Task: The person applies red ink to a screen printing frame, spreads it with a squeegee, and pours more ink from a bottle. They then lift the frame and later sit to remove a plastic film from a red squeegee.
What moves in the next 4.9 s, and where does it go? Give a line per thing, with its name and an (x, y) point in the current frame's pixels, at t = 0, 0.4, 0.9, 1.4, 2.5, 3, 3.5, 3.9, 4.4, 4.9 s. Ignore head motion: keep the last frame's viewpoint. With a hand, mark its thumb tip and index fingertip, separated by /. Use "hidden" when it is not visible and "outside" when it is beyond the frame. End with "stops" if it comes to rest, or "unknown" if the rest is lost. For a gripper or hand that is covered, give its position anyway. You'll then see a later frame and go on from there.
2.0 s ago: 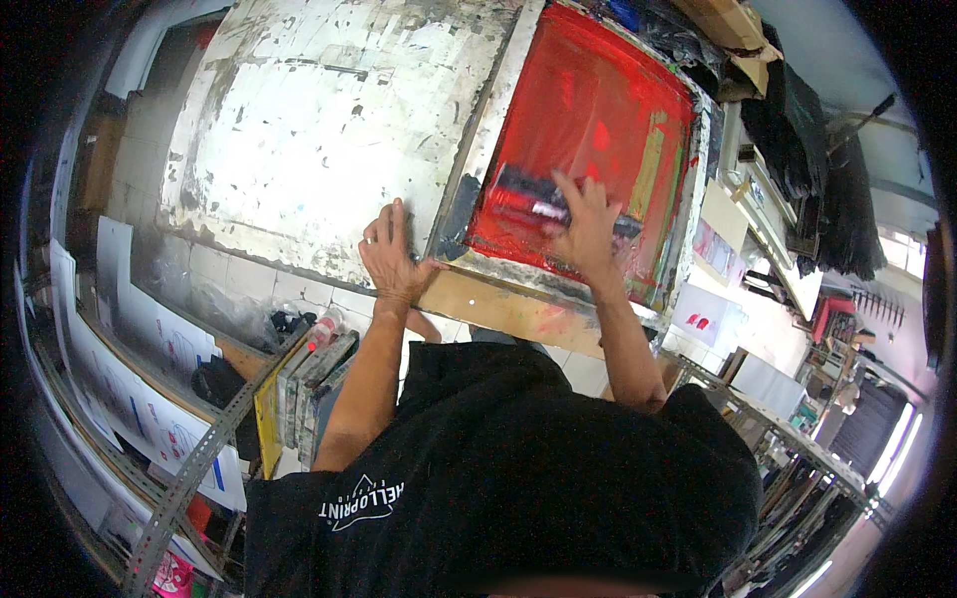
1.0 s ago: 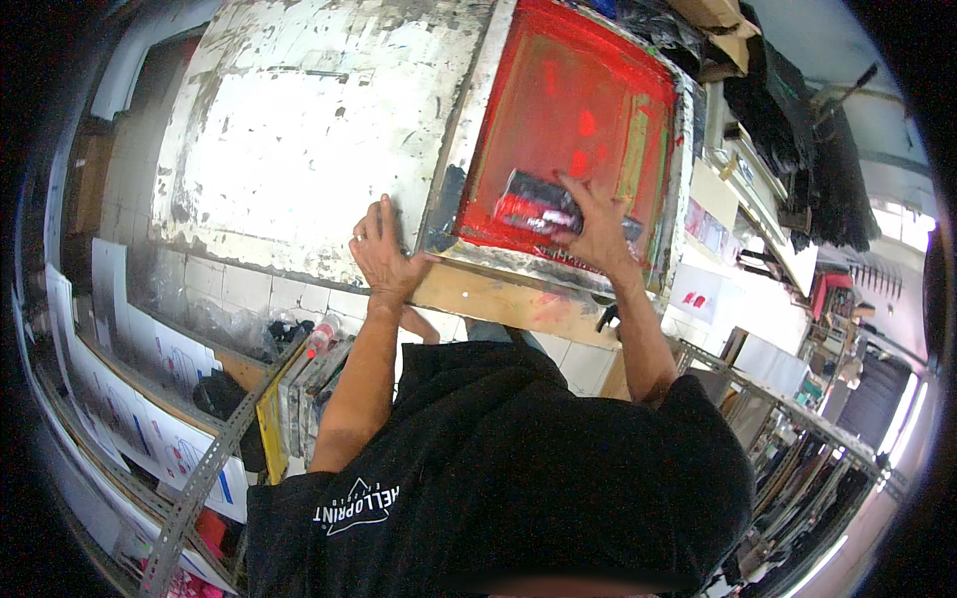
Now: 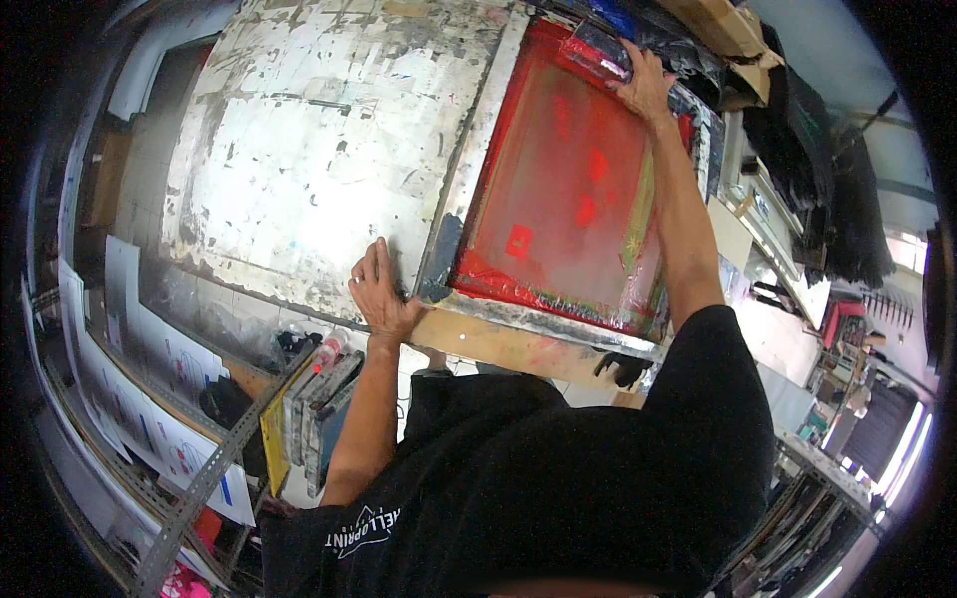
red squeegee with dark handle: (616, 63) (594, 271) (623, 171) (635, 71) (654, 86) (654, 86) (654, 86) (654, 86) (653, 82) (660, 80)
screen printing frame with red ink: (576, 179) (576, 179) (576, 179) (576, 179) (590, 193) (582, 188) (574, 186) stops
small red-stained scrap: hidden hidden hidden hidden hidden hidden (677, 315) (699, 234) (705, 184) (719, 127)
left hand: (435, 296)/(379, 239) (442, 294)/(381, 235) (434, 290)/(376, 237) (428, 289)/(374, 241) (421, 262)/(379, 220) (415, 266)/(404, 236) (401, 283)/(359, 233) (433, 197)/(426, 165) (641, 75)/(649, 46) (648, 67)/(642, 52)
right hand: (610, 85)/(622, 43) (586, 291)/(598, 233) (616, 184)/(627, 140) (630, 83)/(639, 41) (610, 394)/(644, 394) (622, 384)/(656, 383) (655, 323)/(679, 310) (673, 235)/(692, 222) (683, 170)/(700, 168) (705, 125)/(717, 122)

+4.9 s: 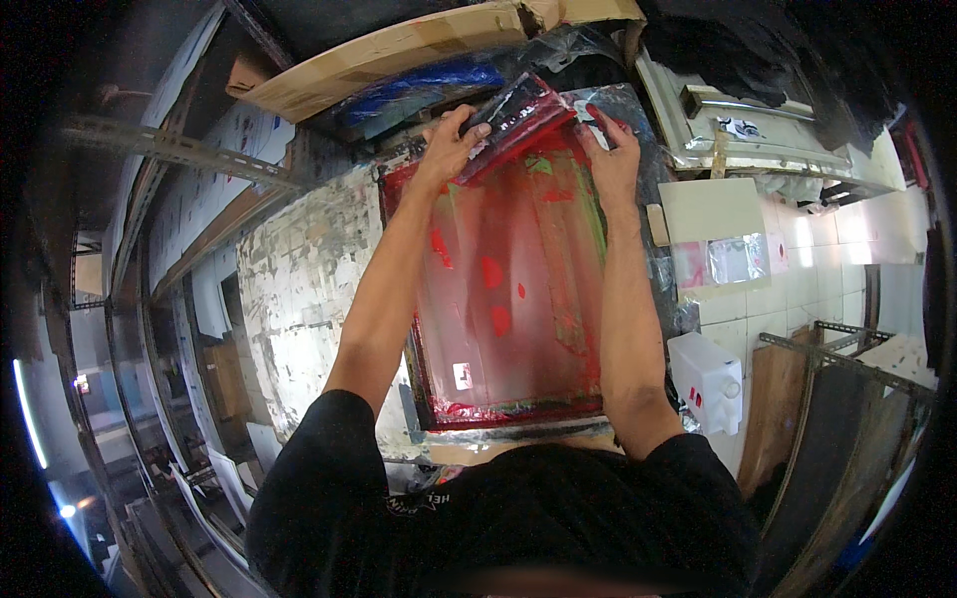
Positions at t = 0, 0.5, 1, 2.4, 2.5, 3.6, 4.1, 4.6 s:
red squeegee with dark handle: (511, 127) (516, 129) (526, 116) (384, 143) (372, 158) (389, 520) (434, 536) (455, 458)
small red-stained scrap: (595, 115) (582, 117) (565, 118) (534, 186) (532, 185) (638, 450) (544, 462) hidden
left hand: (489, 129)/(481, 115) (491, 133)/(486, 125) (501, 117)/(497, 115) (385, 153)/(383, 144) (361, 174)/(361, 165) (377, 528)/(375, 511) (428, 547)/(426, 533) (449, 469)/(451, 461)
right hand: (577, 131)/(591, 111) (565, 121)/(563, 115) (549, 120)/(554, 122) (524, 202)/(533, 180) (518, 210)/(530, 190) (637, 462)/(639, 439) (542, 471)/(537, 458) (457, 398)/(457, 377)

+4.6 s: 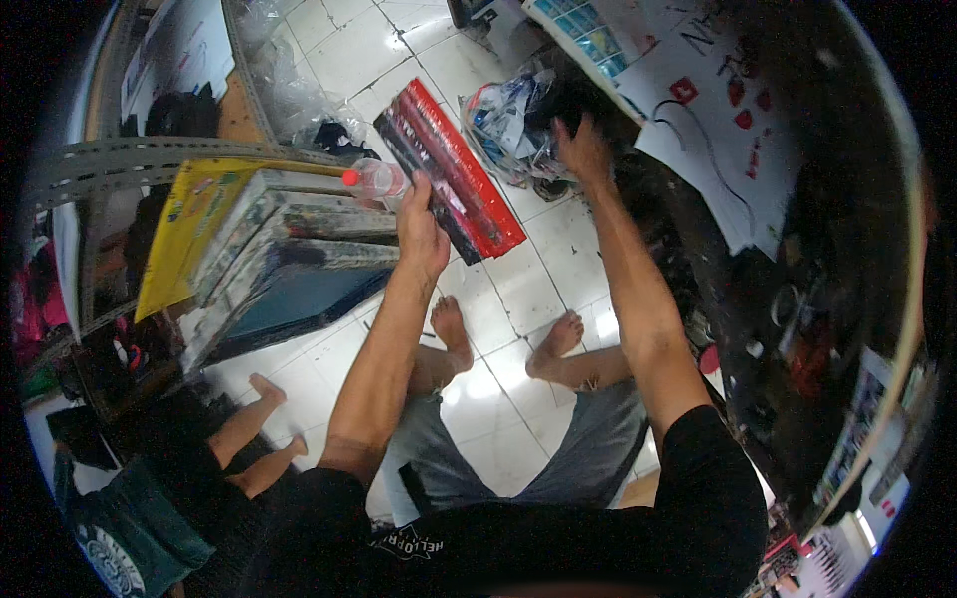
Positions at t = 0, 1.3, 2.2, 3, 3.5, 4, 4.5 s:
red squeegee with dark handle: (450, 170) (531, 131) (529, 113) (469, 85) (515, 122) (509, 112) (512, 121)
dark cloth rag: (556, 111) (575, 72) (554, 78) (562, 108) (577, 60) (545, 91) (584, 63)
left hand: (416, 171)/(433, 166) (523, 119)/(514, 124) (511, 97)/(513, 105) (451, 81)/(461, 82) (506, 103)/(521, 117) (491, 95)/(509, 103) (498, 100)/(506, 110)
right hand: (553, 125)/(583, 115) (561, 64)/(554, 56) (543, 74)/(536, 72) (559, 107)/(567, 88) (575, 59)/(580, 49) (540, 95)/(530, 82) (596, 56)/(606, 51)

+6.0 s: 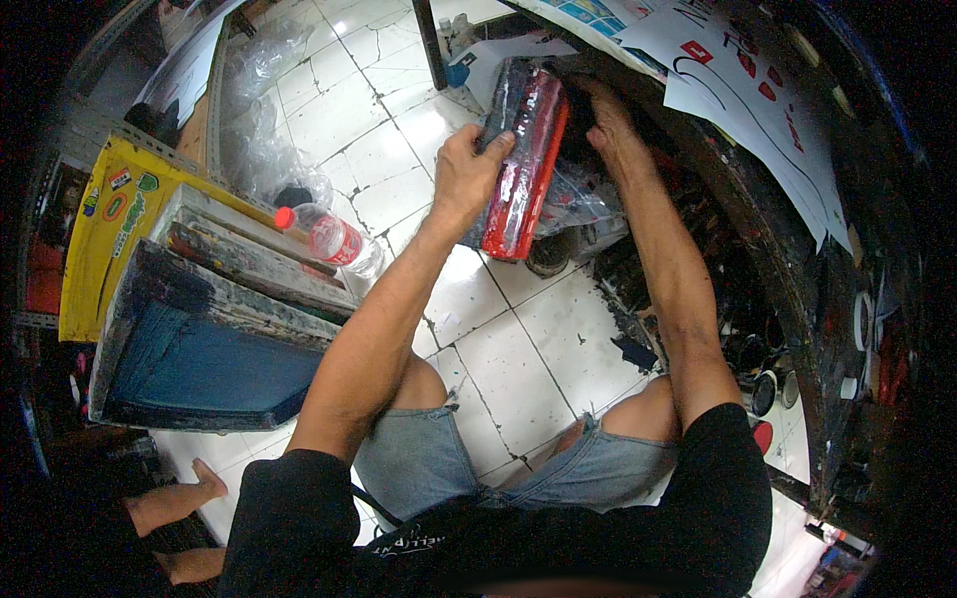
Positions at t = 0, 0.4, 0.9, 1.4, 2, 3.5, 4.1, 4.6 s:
red squeegee with dark handle: (519, 158) (507, 148) (464, 130) (420, 126) (418, 102) (453, 132) (475, 140) (480, 148)
dark cloth rag: (571, 87) (533, 97) (513, 122) (514, 148) (473, 121) (555, 78) stops
left hand: (507, 138)/(494, 151) (488, 123)/(488, 139) (434, 114)/(442, 126) (390, 117)/(399, 126) (424, 105)/(425, 120) (457, 115)/(490, 147) (480, 135)/(492, 158) (482, 135)/(500, 164)
right hand: (568, 73)/(560, 72) (525, 87)/(518, 85) (497, 124)/(504, 114) (506, 138)/(511, 133) (499, 162)/(465, 140) (546, 68)/(540, 57) (530, 85)/(536, 61) (544, 90)/(540, 67)

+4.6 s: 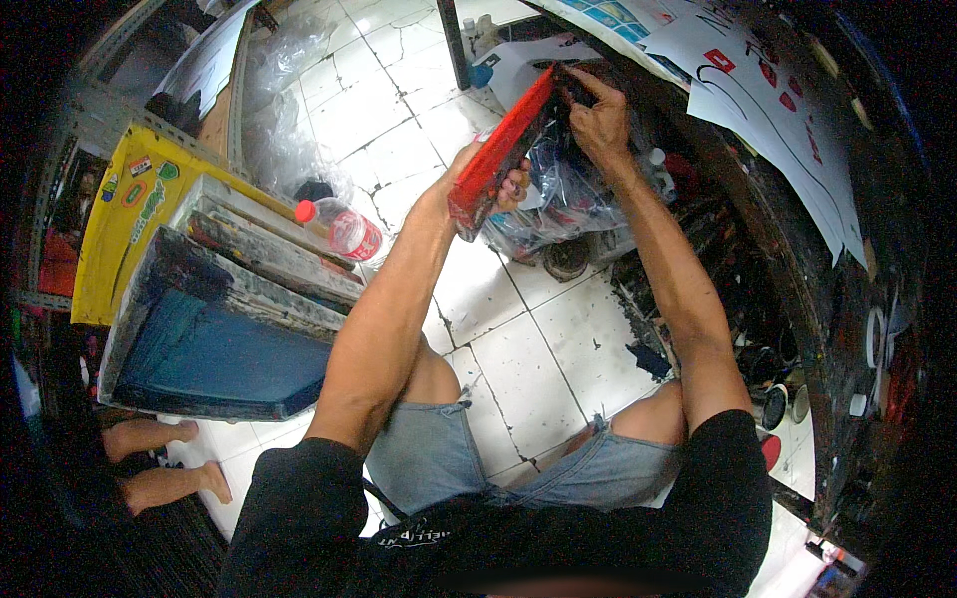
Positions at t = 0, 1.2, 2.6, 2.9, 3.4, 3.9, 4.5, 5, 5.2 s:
red squeegee with dark handle: (502, 149) (489, 121) (447, 114) (441, 111) (450, 111) (470, 115) (530, 152) (527, 147) (508, 132)
dark cloth rag: (573, 87) (530, 121) (576, 151) (537, 157) (578, 136) (612, 108) (575, 78) (561, 95) (539, 105)
left hand: (505, 136)/(523, 166) (463, 112)/(502, 121) (402, 106)/(425, 105) (399, 105)/(420, 105) (409, 103)/(430, 105) (430, 101)/(450, 113) (511, 121)/(511, 141) (504, 119)/(505, 142) (479, 113)/(485, 131)
right hand: (567, 94)/(563, 71) (513, 134)/(504, 108) (564, 156)/(572, 140) (526, 143)/(513, 149) (588, 145)/(579, 120) (619, 99)/(628, 86) (573, 71)/(566, 68) (551, 94)/(550, 91) (534, 111)/(538, 108)

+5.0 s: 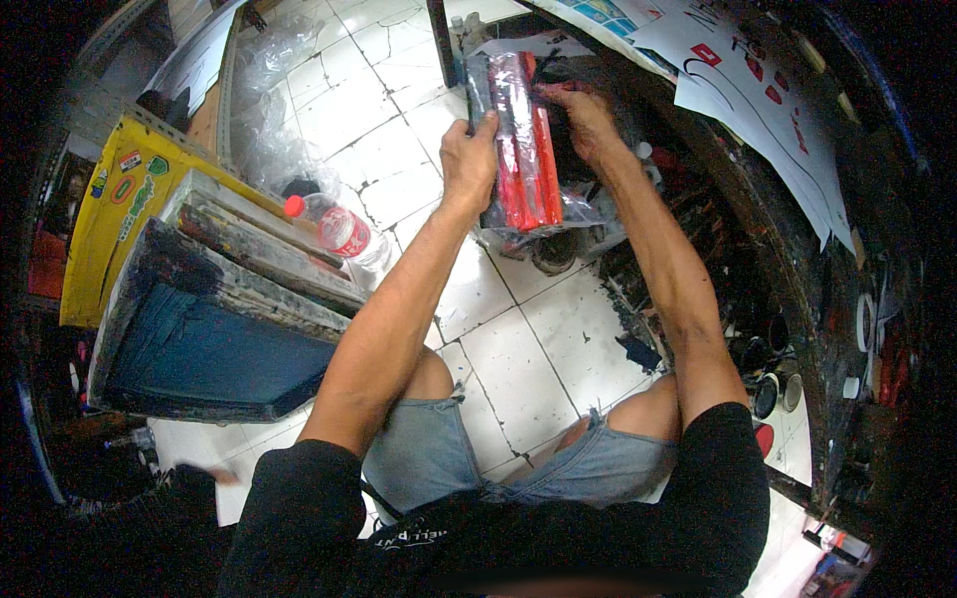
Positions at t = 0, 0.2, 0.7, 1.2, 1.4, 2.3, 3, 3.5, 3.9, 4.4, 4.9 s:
red squeegee with dark handle: (514, 141) (495, 127) (416, 113) (422, 110) (422, 112) (431, 113) (430, 112) (419, 111) (422, 109) (451, 107) (446, 116)
dark cloth rag: (547, 90) (526, 100) (495, 135) (567, 102) (564, 99) (573, 100) (578, 112) hidden hidden hidden hidden
left hand: (491, 113)/(492, 136) (466, 107)/(472, 126) (386, 103)/(401, 118) (384, 101)/(401, 111) (384, 102)/(399, 114) (393, 100)/(408, 111) (394, 99)/(410, 104) (383, 100)/(401, 101) (393, 93)/(411, 95) (430, 94)/(458, 100) (445, 96)/(499, 126)
right hand: (538, 89)/(537, 86) (522, 105)/(525, 102) (522, 148)/(526, 146) (586, 115)/(595, 103) (585, 117)/(594, 108) (598, 114)/(595, 96) (580, 121)/(591, 117) (566, 132)/(574, 115) (564, 140)/(572, 116) (844, 284)/(830, 238) (853, 248)/(855, 219)

